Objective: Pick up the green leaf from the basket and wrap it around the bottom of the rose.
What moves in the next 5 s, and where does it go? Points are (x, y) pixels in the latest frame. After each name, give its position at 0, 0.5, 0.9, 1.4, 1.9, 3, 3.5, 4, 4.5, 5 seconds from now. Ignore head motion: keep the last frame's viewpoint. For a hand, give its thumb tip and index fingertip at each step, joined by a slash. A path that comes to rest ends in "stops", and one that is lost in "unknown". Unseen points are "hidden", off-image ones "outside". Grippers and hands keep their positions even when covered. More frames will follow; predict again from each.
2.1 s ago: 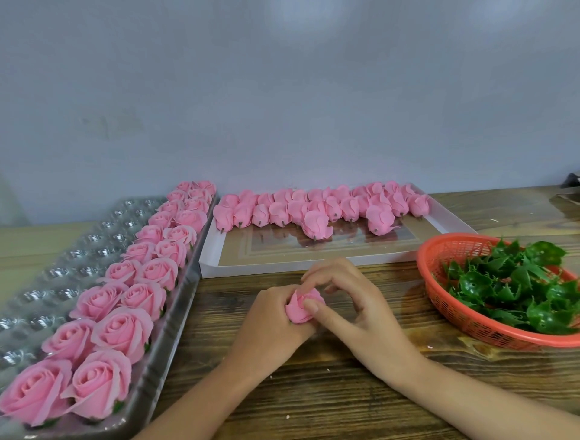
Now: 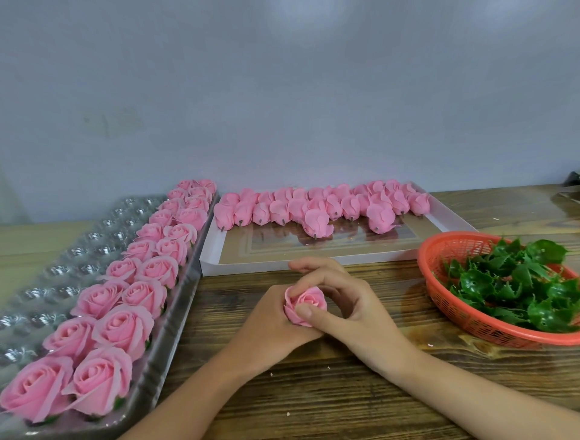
pink artificial rose: (304, 305) (298, 299) (294, 298) (306, 309) (308, 308) (304, 303) (304, 313) (303, 310) (312, 319) (301, 308)
left hand: (343, 321)/(344, 319) (324, 316)/(301, 289) unknown
right hand: (295, 307)/(288, 296) (304, 295)/(298, 277) (289, 311)/(279, 279) (294, 308)/(289, 301) (289, 312)/(292, 297) (294, 304)/(287, 297) (285, 316)/(275, 302) (288, 310)/(284, 307) (287, 324)/(285, 322) (280, 325)/(273, 291)

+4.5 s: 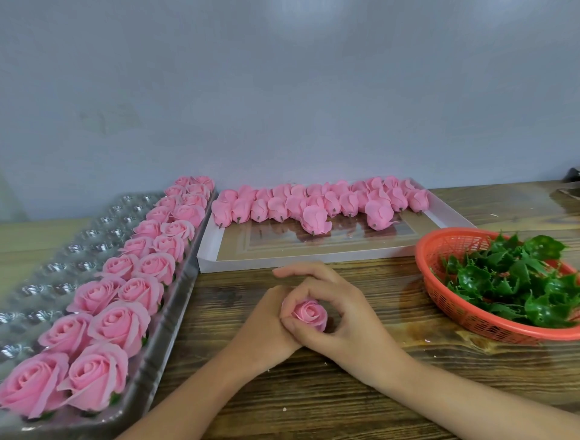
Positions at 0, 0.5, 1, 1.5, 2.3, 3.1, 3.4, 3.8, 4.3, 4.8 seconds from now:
pink artificial rose: (309, 315) (298, 304) (292, 301) (298, 305) (295, 306) (287, 300) (286, 301) (294, 305) (297, 304) (300, 308)
right hand: (284, 320)/(281, 318) (277, 321)/(269, 287) (283, 319)/(272, 292) (285, 310)/(276, 298) (276, 328)/(271, 299) (296, 312)/(270, 278) (294, 305)/(274, 284) (299, 283)/(273, 274) (303, 276)/(271, 281) (306, 280)/(292, 268)

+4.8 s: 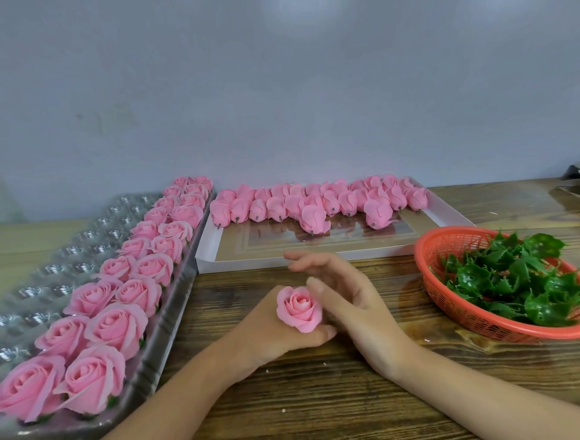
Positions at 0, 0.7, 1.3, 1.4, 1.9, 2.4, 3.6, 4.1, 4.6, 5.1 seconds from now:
pink artificial rose: (299, 308) (311, 312) (291, 298) (295, 304) (296, 306) (306, 319) (307, 321) (304, 315) (298, 309) (291, 299)
left hand: (342, 330)/(336, 323) (347, 336)/(348, 313) (320, 315)/(322, 292) (315, 319)/(309, 289) (336, 326)/(338, 313) (344, 340)/(328, 335) (346, 345)/(324, 340) (345, 339)/(326, 338) (341, 331)/(326, 331) (333, 318)/(320, 324)
right hand: (304, 280)/(291, 268) (283, 314)/(285, 312) (282, 314)/(274, 271) (282, 315)/(270, 286) (294, 294)/(275, 264) (300, 294)/(307, 302) (301, 289)/(300, 301) (314, 276)/(303, 271) (317, 271)/(292, 273) (318, 273)/(292, 278)

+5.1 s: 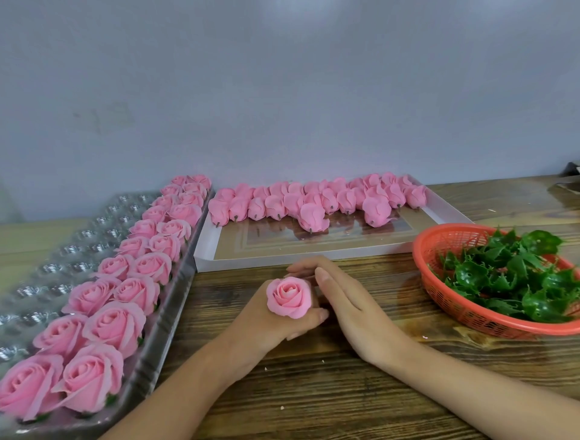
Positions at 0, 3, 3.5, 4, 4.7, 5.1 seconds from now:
pink artificial rose: (289, 297) (301, 302) (292, 297) (303, 313) (310, 317) (309, 316)
right hand: (316, 271)/(290, 275) (281, 318)/(275, 283) (311, 269)/(305, 282) (300, 285)/(293, 289) (293, 293)/(298, 296) (297, 289)/(296, 297)

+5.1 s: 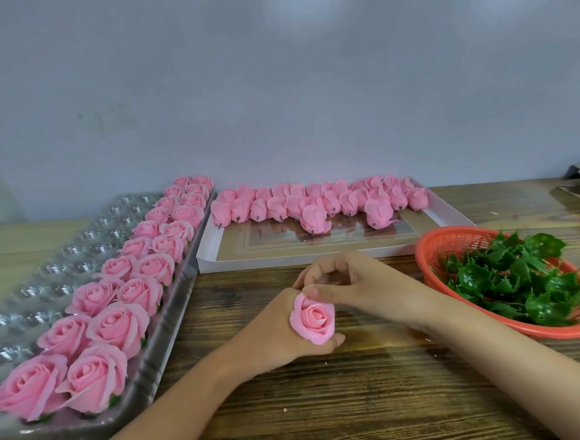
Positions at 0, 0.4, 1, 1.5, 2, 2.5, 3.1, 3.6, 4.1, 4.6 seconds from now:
pink artificial rose: (313, 318) (312, 317) (312, 318) (310, 312) (316, 311) (312, 312) (310, 309) (308, 300) (304, 299) (184, 209)
left hand: (350, 341)/(340, 341) (349, 338)/(337, 345) (349, 339)/(332, 342) (350, 331)/(327, 334) (323, 319)/(323, 309) (321, 317)/(328, 310) (329, 308)/(333, 307) (334, 313)/(327, 314) (320, 322)/(329, 303) (216, 248)/(219, 226)
right hand: (300, 290)/(299, 299) (309, 300)/(307, 295) (302, 291)/(305, 298) (308, 267)/(304, 264) (288, 320)/(302, 311) (304, 306)/(313, 311) (307, 302)/(314, 311) (289, 305)/(293, 307) (290, 319)/(284, 280) (336, 274)/(322, 261)

